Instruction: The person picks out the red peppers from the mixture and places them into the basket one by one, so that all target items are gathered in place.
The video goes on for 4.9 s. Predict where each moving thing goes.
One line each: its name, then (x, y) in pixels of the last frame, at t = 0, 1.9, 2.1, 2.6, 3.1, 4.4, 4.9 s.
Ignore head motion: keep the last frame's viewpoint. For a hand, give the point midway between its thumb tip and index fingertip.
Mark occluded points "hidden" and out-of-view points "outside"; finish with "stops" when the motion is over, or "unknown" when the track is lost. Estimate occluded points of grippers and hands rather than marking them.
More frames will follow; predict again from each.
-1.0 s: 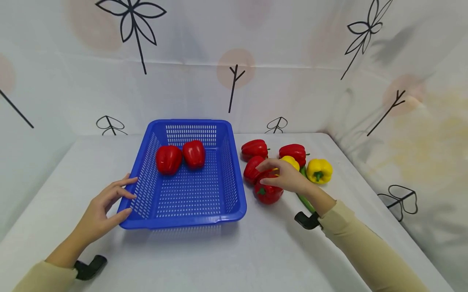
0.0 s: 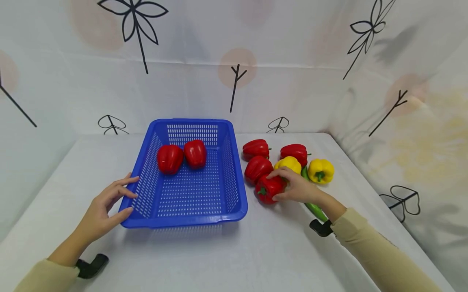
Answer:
red bell pepper: (270, 189) (270, 185) (270, 183) (269, 177) (264, 170) (247, 161) (237, 160)
right hand: (277, 189) (278, 184) (278, 182) (277, 177) (273, 169) (253, 160) (244, 159)

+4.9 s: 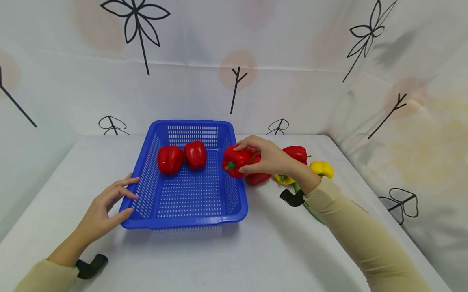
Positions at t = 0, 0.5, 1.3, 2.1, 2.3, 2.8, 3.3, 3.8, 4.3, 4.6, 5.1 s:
red bell pepper: (238, 161) (227, 161) (202, 160) (179, 163) (175, 164) (174, 170) (171, 177) (171, 182) (170, 181) (169, 180) (173, 181)
right hand: (244, 160) (233, 160) (208, 159) (185, 162) (181, 164) (177, 170) (173, 177) (176, 182) (176, 179) stops

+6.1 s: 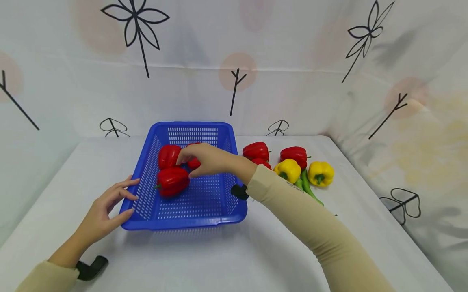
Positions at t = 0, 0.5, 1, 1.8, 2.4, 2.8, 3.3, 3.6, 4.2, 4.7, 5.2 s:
red bell pepper: (260, 166) (260, 166) (260, 166) (260, 166) (260, 166) (260, 166) (260, 166) (256, 173) (255, 176) stops
right hand: (190, 172) (205, 169) (219, 167) (241, 164) (254, 165) (259, 168) (263, 169) (264, 171) (267, 177) stops

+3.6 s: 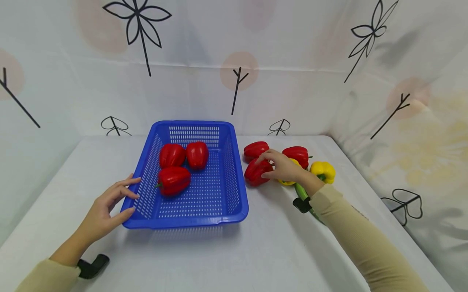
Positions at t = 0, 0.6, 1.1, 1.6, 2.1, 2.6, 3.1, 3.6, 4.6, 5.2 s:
red bell pepper: (258, 172) (257, 175) (258, 177) (257, 175) (257, 168) (255, 160) (255, 151) (252, 147) (236, 147) (223, 150)
right hand: (266, 170) (268, 177) (268, 177) (268, 176) (269, 168) (265, 159) (265, 151) (263, 147) (247, 147) (233, 150)

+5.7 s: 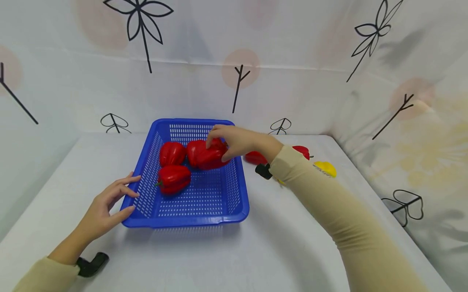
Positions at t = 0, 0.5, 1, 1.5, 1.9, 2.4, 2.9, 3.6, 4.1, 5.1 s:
red bell pepper: (212, 155) (203, 164) (201, 170) (200, 175) stops
right hand: (222, 155) (213, 163) (210, 169) (207, 175) (207, 175) (205, 166) (211, 159) (225, 156) (233, 156) (253, 152)

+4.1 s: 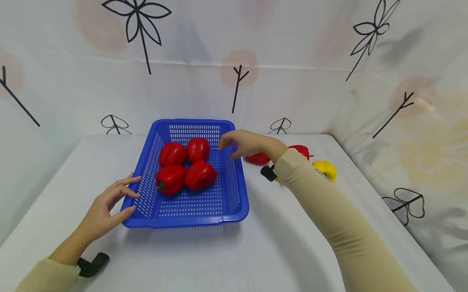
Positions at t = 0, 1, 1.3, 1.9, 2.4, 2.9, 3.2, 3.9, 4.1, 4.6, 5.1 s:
right hand: (232, 156) (252, 152) (258, 153) (266, 151) (268, 150) (269, 153) (267, 154) (267, 158) (266, 160) (267, 159) (269, 149)

